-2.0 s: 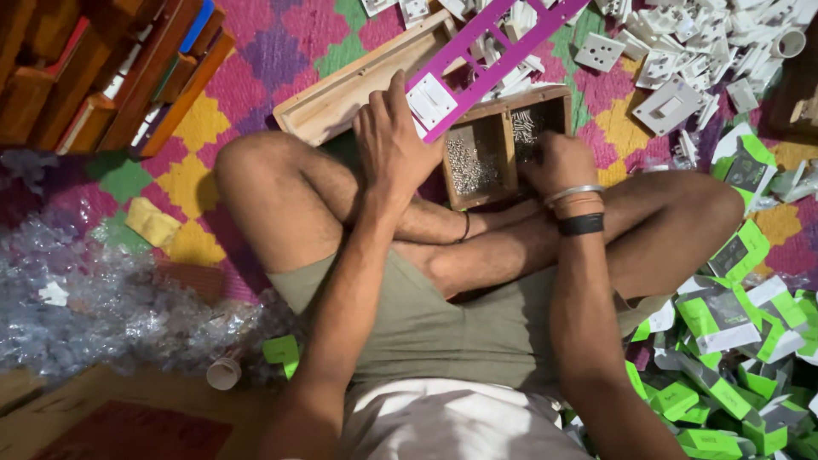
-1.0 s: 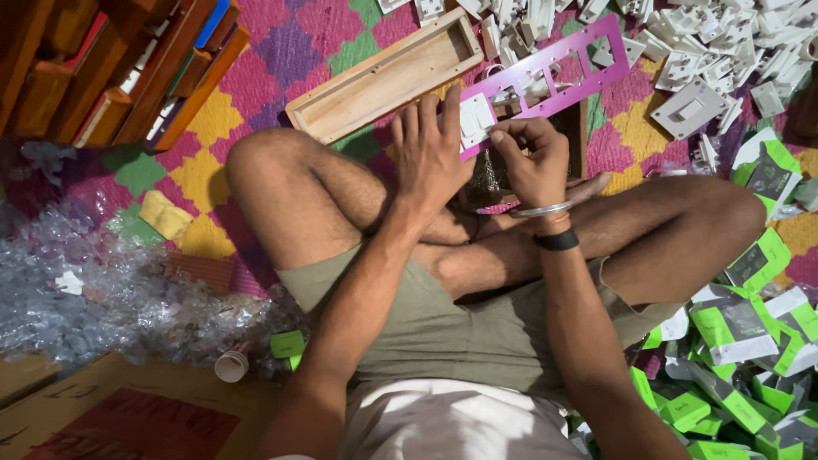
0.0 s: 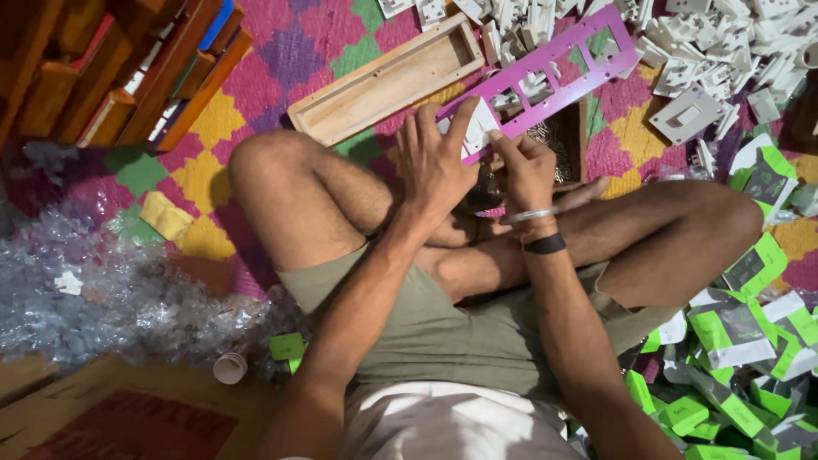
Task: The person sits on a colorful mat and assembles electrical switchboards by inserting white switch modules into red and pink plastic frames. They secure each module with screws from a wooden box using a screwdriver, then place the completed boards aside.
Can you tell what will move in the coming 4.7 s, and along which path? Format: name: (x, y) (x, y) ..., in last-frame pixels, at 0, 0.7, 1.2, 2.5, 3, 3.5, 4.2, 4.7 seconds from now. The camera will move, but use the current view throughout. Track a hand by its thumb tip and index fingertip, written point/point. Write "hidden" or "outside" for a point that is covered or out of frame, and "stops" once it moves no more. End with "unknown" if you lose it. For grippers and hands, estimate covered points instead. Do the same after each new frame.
pink switchboard frame with white modules: (534, 87) (508, 79) (519, 90) (526, 88) (517, 84) (513, 93) (545, 123) (546, 115)
left hand: (463, 152)/(474, 96) (465, 138)/(451, 87) (464, 151)/(462, 96) (461, 142)/(455, 99) (470, 140)/(444, 94) (469, 144)/(444, 94) (468, 168)/(487, 119) (480, 159)/(474, 110)
right hand: (499, 134)/(503, 144) (538, 153)/(543, 149) (509, 138)/(515, 137) (486, 143)/(501, 158) (535, 155)/(542, 152) (542, 149)/(542, 142) (509, 126)/(512, 125) (538, 116)/(545, 126)

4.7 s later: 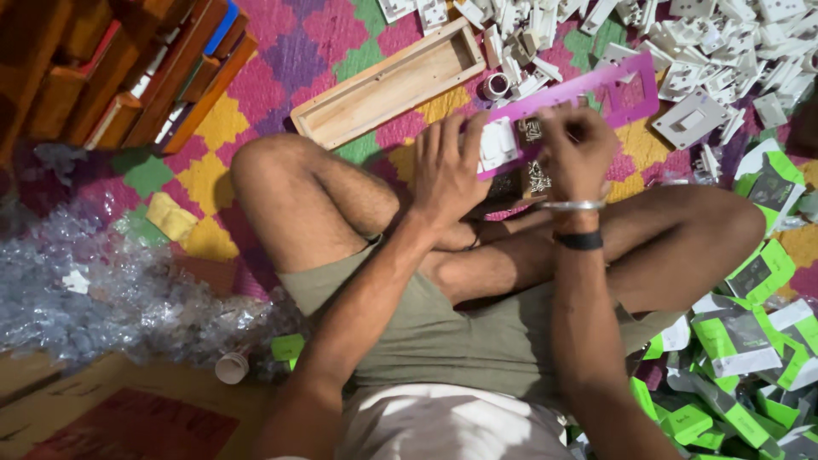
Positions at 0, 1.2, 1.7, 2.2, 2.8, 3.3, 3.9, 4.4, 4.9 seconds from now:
pink switchboard frame with white modules: (552, 116) (537, 116) (532, 67) (544, 74) (556, 111) (556, 118) (552, 108) (541, 97) (536, 102)
left hand: (485, 160)/(480, 111) (475, 148)/(466, 143) (473, 147)/(441, 88) (486, 157)/(451, 94) (464, 173)/(480, 111) (469, 175)/(483, 117) (493, 155)/(475, 128) (476, 146)/(473, 144) (468, 143)/(473, 138)
right hand: (544, 118)/(551, 128) (529, 133)/(537, 119) (559, 136)/(563, 137) (552, 142)/(557, 138) (510, 136)/(508, 126) (504, 134)/(511, 129) (551, 123)/(548, 119) (537, 124)/(535, 122) (536, 124)/(534, 121)

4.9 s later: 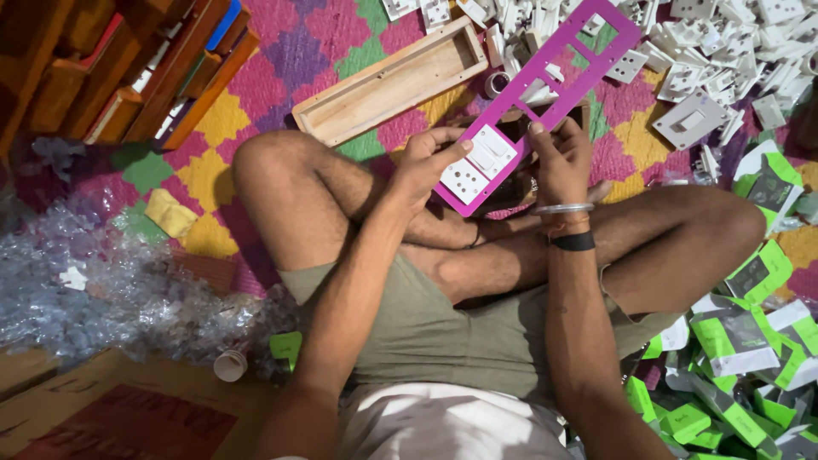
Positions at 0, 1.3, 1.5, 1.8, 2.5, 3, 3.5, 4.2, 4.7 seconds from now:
pink switchboard frame with white modules: (539, 102) (491, 67) (493, 70) (497, 72) (522, 80) (520, 77) (513, 76) (503, 73) (511, 75)
left hand: (471, 143)/(476, 139) (429, 117)/(457, 103) (427, 113)/(463, 108) (430, 113)/(464, 111) (448, 125)/(479, 123) (442, 124)/(476, 125) (431, 123)/(468, 118) (426, 121)/(461, 118) (438, 126)/(469, 124)
right hand: (539, 125)/(537, 121) (504, 156)/(516, 160) (491, 179)/(495, 178) (493, 182)/(488, 178) (522, 124)/(517, 124) (513, 121)/(516, 125) (524, 134)/(517, 110) (490, 188)/(494, 189) (508, 142)/(504, 143)

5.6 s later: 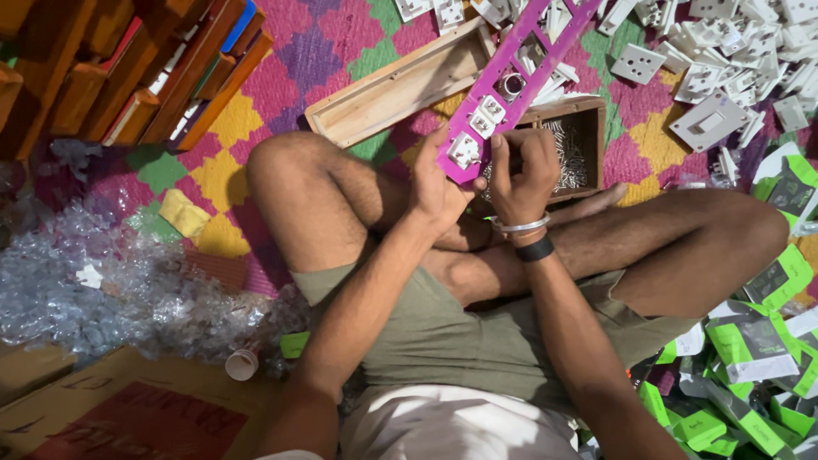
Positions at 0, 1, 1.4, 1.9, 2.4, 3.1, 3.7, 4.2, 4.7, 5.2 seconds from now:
pink switchboard frame with white modules: (518, 74) (520, 76) (517, 76) (531, 82) (507, 61) (523, 71) (563, 97) (568, 92) (572, 94) (577, 88)
left hand: (441, 124)/(477, 122) (441, 125)/(476, 124) (440, 128)/(473, 124) (446, 128)/(478, 127) (431, 122)/(463, 116) (454, 127)/(477, 122) (486, 147)/(513, 116) (488, 149)/(515, 116) (494, 152)/(520, 119) (494, 154)/(521, 122)
right hand: (499, 136)/(505, 140) (492, 139)/(506, 139) (493, 145)/(502, 137) (512, 127)/(517, 150) (497, 166)/(503, 138) (505, 167)/(509, 160) (539, 131)/(538, 128) (538, 131)/(545, 127) (553, 117)/(552, 125) (553, 119)/(565, 125)

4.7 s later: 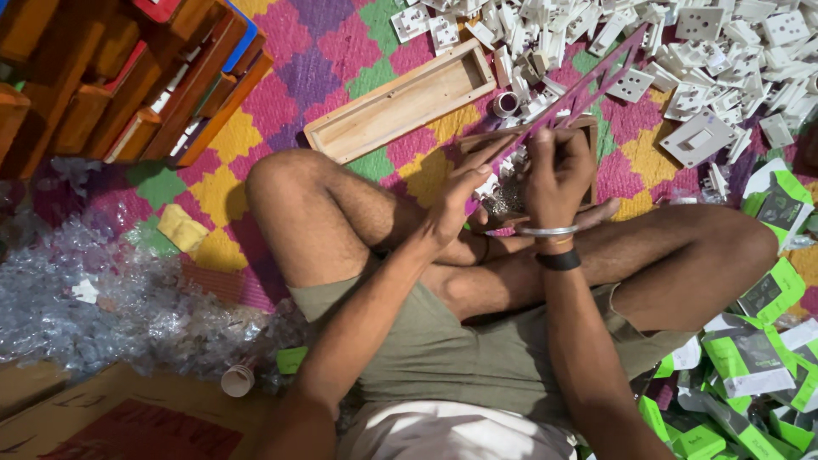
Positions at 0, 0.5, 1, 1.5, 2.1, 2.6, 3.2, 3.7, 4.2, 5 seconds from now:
pink switchboard frame with white modules: (555, 112) (559, 107) (561, 114) (500, 91) (509, 91) (534, 99) (540, 101) (537, 98) (533, 100) (531, 94)
left hand: (484, 167)/(508, 136) (484, 168)/(508, 139) (485, 170)/(510, 141) (432, 133)/(450, 123) (439, 138)/(451, 138) (463, 148)/(477, 143) (469, 151)/(484, 146) stops
right hand: (538, 134)/(538, 142) (539, 136)/(551, 141) (536, 144)/(550, 145) (499, 182)/(507, 181) (494, 173)/(499, 167) (505, 151)/(509, 143) (502, 152)/(504, 145) (493, 150)/(501, 143) stops

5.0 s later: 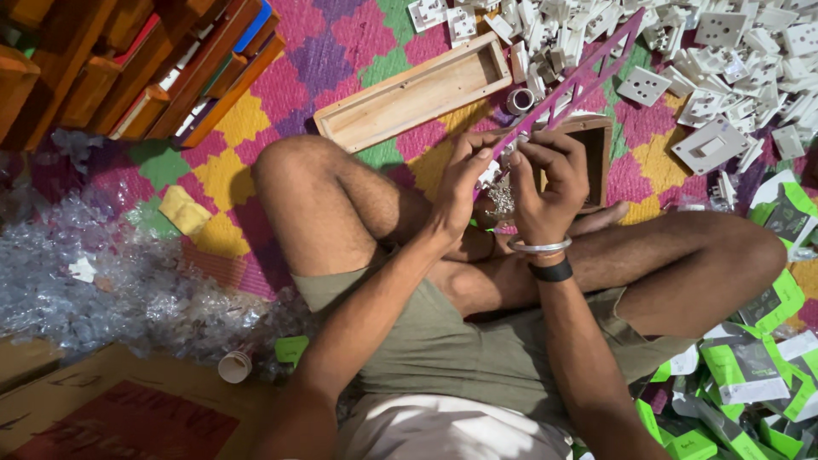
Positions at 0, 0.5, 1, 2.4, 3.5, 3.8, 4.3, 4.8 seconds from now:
pink switchboard frame with white modules: (557, 96) (561, 102) (561, 104) (562, 103) (572, 102) (565, 94) (588, 116) (547, 114)
left hand: (486, 154)/(499, 146) (494, 161)/(503, 148) (490, 159)/(502, 149) (490, 156)/(501, 148) (498, 162)/(509, 152) (509, 171)/(512, 152) (507, 181)/(487, 105) (493, 172)/(480, 115)
right hand: (515, 154)/(523, 145) (515, 155)/(525, 145) (512, 157)/(522, 146) (521, 156)/(527, 149) (534, 142)/(551, 140) (561, 144)/(558, 139) (567, 158)/(562, 153) (623, 388)/(666, 379)

